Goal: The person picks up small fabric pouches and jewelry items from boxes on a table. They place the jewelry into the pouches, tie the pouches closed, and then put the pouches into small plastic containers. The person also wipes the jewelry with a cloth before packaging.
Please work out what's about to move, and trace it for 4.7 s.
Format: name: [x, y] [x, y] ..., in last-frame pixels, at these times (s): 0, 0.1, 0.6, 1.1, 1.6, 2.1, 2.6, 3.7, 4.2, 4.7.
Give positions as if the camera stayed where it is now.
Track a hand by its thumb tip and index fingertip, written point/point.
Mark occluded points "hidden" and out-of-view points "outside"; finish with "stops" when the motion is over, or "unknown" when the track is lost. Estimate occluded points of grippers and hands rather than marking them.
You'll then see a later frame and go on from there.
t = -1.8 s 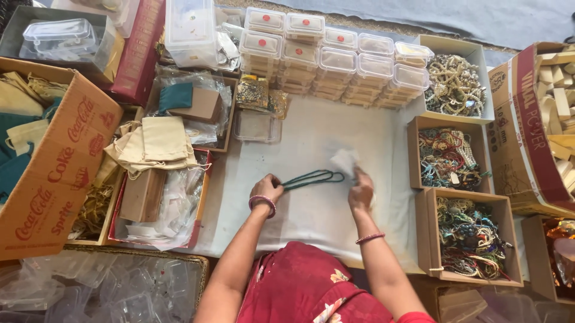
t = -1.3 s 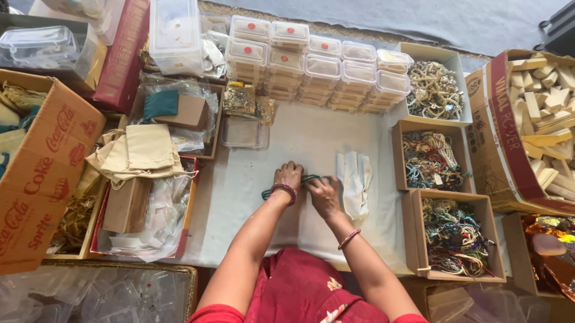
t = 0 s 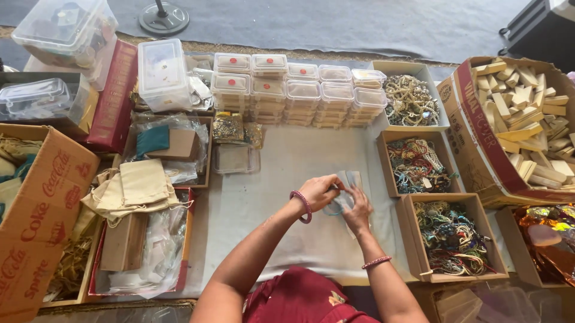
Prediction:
green bead necklace: [334, 205] [331, 204] [313, 198] [311, 188] [295, 197] [302, 205] [310, 215] [289, 211] [314, 189] [287, 208]
white wiping cloth: [352, 184] [352, 184] [352, 184] [352, 184] [352, 184] [352, 184] [352, 184] [352, 184] [348, 189] [294, 176]
left hand: [338, 191]/[340, 189] [336, 189]/[338, 187] [300, 185]/[293, 194] [281, 170]/[286, 173] [299, 189]/[300, 183] [295, 194]/[295, 190] [309, 206]/[309, 205] [278, 189]/[282, 190] [318, 199]/[315, 190] [278, 207]/[274, 200]
right hand: [343, 203]/[347, 189] [337, 203]/[334, 181] [340, 198]/[337, 193] [364, 193]/[369, 190] [311, 199]/[310, 194] [331, 193]/[335, 188] [319, 193]/[321, 187] [288, 197]/[286, 196] [339, 201]/[343, 186] [308, 201]/[300, 191]

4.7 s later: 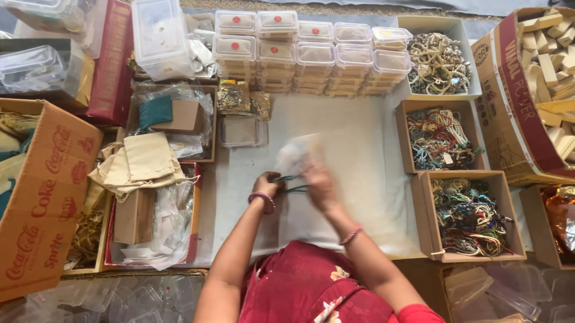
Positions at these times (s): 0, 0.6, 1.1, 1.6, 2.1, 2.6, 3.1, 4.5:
green bead necklace: [293, 183] [317, 180] [294, 182] [309, 182] [296, 178] [297, 169] [296, 178] [286, 175]
white wiping cloth: [297, 154] [274, 168] [309, 147] [367, 158] [361, 167] stops
left hand: [284, 182]/[280, 175] [278, 186]/[271, 179] [280, 185]/[276, 178] [284, 183]/[284, 177] [292, 170]/[292, 170] [275, 147]/[290, 153] [286, 155]/[296, 163] [290, 170]/[291, 168]
right hand: [314, 176]/[307, 165] [293, 185]/[283, 173] [322, 175]/[315, 162] [362, 176]/[357, 160] [306, 174]/[301, 169] [305, 175]/[309, 170] [302, 177]/[301, 175] [290, 186]/[297, 178]

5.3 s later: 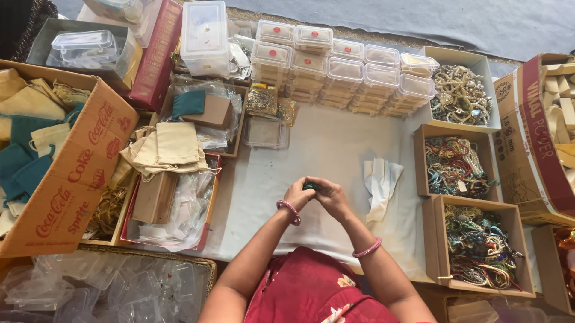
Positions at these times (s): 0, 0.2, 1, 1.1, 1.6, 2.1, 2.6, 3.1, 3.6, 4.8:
green bead necklace: [309, 186] [307, 187] [314, 189] [315, 194] [314, 201] [317, 201] [302, 203] [309, 209] [312, 208] [319, 198]
small clear plastic bag: hidden hidden hidden hidden hidden hidden [273, 199] [300, 198] [298, 199] [309, 203]
left hand: [311, 191]/[314, 186] [310, 193]/[305, 180] [314, 205]/[316, 188] [307, 207]/[310, 190] [205, 180]/[198, 181] [204, 182]/[198, 182] [270, 182]/[262, 177] [297, 184]/[292, 182] [291, 183]/[286, 170] [320, 215]/[310, 187]
right hand: [309, 193]/[306, 179] [312, 191]/[308, 179] [322, 182]/[311, 179] [321, 185]/[310, 182] [321, 192]/[310, 190] [324, 192]/[312, 191] [308, 193]/[299, 194] [311, 197]/[305, 199] [309, 196]/[307, 196] [309, 193]/[313, 194]

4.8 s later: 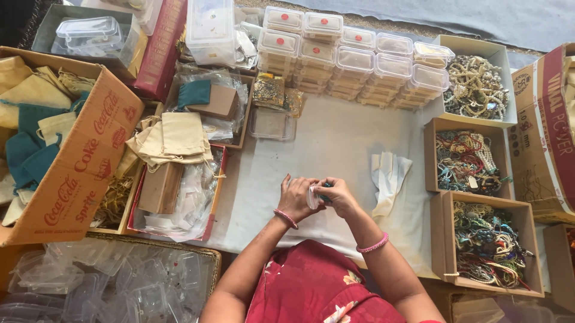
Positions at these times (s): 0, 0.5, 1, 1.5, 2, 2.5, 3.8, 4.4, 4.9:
green bead necklace: [324, 192] [311, 186] [311, 183] [309, 186] [304, 186] [310, 195] [330, 193] [321, 187] [328, 188]
small clear plastic bag: [314, 196] [310, 190] [310, 187] [309, 188] [304, 187] [308, 191] [334, 191] [324, 187] [329, 188]
cream drawstring pouch: [182, 134] [182, 134] [182, 134] [182, 134] [182, 134] [182, 134] [210, 123] [306, 168] [310, 173]
left hand: [324, 209]/[315, 181] [326, 198]/[320, 183] [322, 194]/[316, 171] [319, 192]/[321, 168] [318, 190]/[307, 155] [310, 196]/[313, 151] [218, 129]/[214, 131] [312, 178]/[309, 178] [323, 192]/[323, 186]
right hand: [315, 187]/[319, 188] [309, 192]/[308, 181] [311, 191]/[310, 175] [321, 193]/[310, 192] [308, 185]/[305, 182] [320, 189]/[317, 162] [335, 186]/[335, 183] [328, 197]/[332, 196] [328, 196]/[330, 190]

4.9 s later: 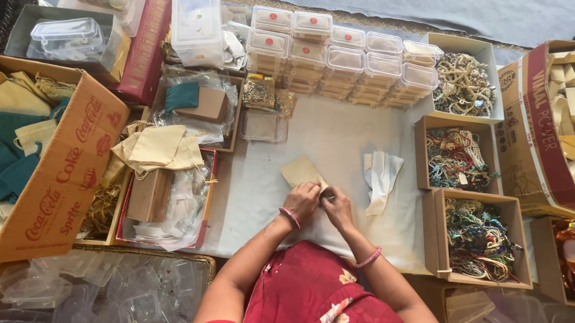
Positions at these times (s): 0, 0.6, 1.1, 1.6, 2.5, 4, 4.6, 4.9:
cream drawstring pouch: [303, 175] [320, 167] [322, 167] [319, 166] [328, 177] [302, 180] [303, 173] [303, 174]
left hand: [317, 194]/[317, 188] [312, 192]/[312, 181] [309, 189]/[310, 181] [309, 192]/[309, 182] [316, 176]/[312, 173] [283, 201]/[282, 197] [298, 198]/[297, 192] [300, 208]/[303, 191]
right hand: [322, 198]/[324, 191] [325, 195]/[339, 183] [329, 188]/[326, 182] [326, 177]/[322, 171] [338, 183]/[338, 178] [328, 200]/[327, 198] [311, 200]/[307, 194] [315, 200]/[305, 190]

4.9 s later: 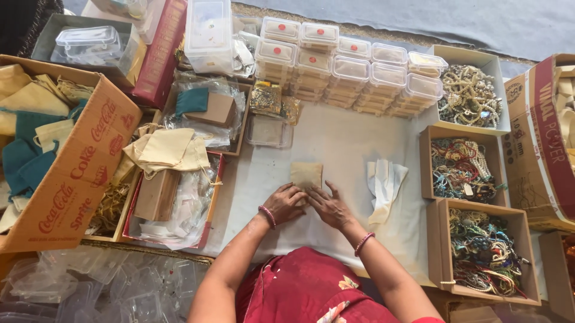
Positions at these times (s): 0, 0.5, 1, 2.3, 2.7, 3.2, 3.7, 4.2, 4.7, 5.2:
cream drawstring pouch: [306, 177] [318, 205] [317, 207] [312, 181] [313, 185] [316, 185] [309, 221] [297, 193] [304, 192] [302, 192]
small clear lidded plastic container: hidden hidden hidden hidden [200, 266] [61, 289] [286, 178] [302, 183] stops
left hand: [303, 210]/[306, 194] [308, 201]/[313, 188] [305, 201]/[308, 197] [103, 274]/[96, 284] [187, 259]/[172, 261] [59, 294]/[67, 304] [273, 173]/[275, 160] [284, 184]/[286, 179] [294, 209]/[294, 198] [305, 198]/[285, 171]
right hand: [317, 204]/[308, 193] [320, 198]/[318, 195] [323, 200]/[325, 195] [313, 180]/[307, 178] [315, 183]/[308, 179] [317, 183]/[311, 181] [312, 218]/[305, 215] [308, 193]/[301, 189] [305, 208]/[301, 197] [311, 186]/[323, 160]

